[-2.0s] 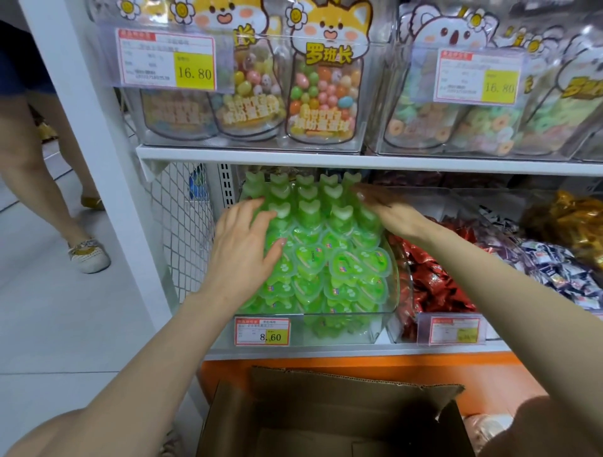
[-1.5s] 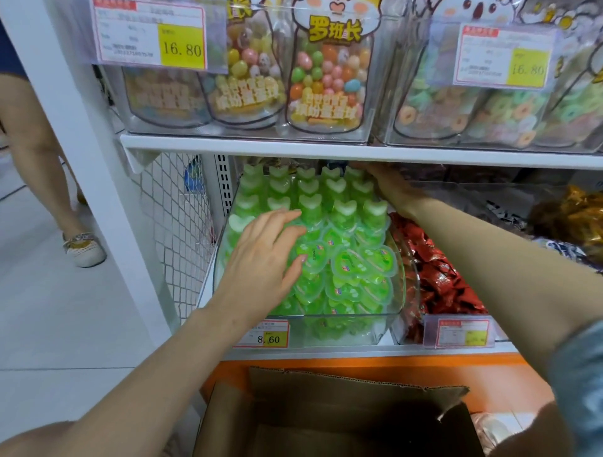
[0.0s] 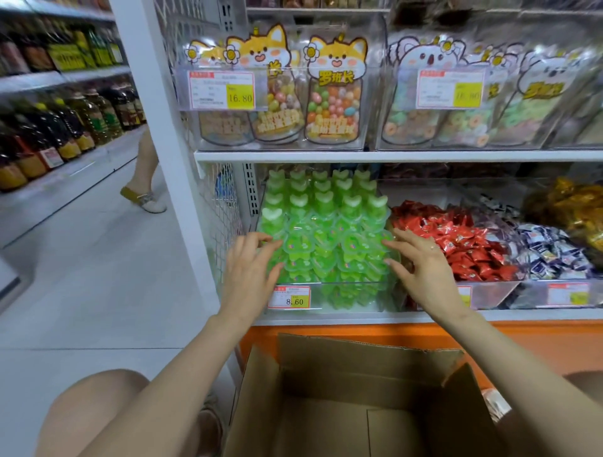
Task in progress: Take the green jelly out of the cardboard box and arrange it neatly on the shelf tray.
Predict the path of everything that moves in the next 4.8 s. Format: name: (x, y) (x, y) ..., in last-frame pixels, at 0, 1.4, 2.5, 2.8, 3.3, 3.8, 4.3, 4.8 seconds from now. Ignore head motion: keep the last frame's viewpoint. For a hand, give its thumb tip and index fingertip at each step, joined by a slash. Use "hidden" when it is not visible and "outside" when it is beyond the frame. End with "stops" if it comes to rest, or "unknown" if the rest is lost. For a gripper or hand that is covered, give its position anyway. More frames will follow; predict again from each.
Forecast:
left hand: (280, 263)/(278, 242) (333, 257)/(331, 234) (359, 281)/(363, 239) (359, 280)/(364, 237) (360, 278)/(363, 237) (350, 276)/(347, 242) (272, 264)/(261, 243) (380, 423)/(375, 403)
right hand: (385, 262)/(383, 242) (387, 255)/(394, 234) (374, 276)/(386, 231) (374, 273)/(385, 231) (375, 270)/(384, 232) (386, 273)/(395, 236) (422, 305)/(424, 271) (395, 364)/(384, 348)

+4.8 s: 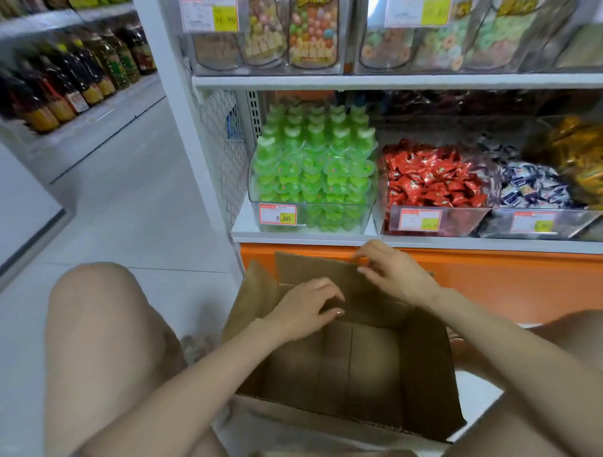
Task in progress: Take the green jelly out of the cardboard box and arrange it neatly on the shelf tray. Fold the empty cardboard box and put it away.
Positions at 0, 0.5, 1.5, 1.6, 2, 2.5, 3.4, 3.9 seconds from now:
brown cardboard box: (344, 353) (336, 349) (339, 351) (339, 352) (339, 350) (339, 346) (309, 353) (228, 342)
left hand: (341, 307)/(341, 296) (252, 303)/(246, 286) (338, 382)/(329, 368) (339, 381)/(329, 367) (328, 347)/(321, 330) (311, 422)/(321, 369) (285, 413)/(295, 361) (192, 379)/(198, 343)
right hand: (360, 268)/(353, 257) (392, 287)/(398, 268) (362, 421)/(346, 377) (364, 436)/(345, 388) (358, 374)/(356, 342) (380, 305)/(380, 272) (369, 344)/(367, 319) (292, 337)/(288, 317)

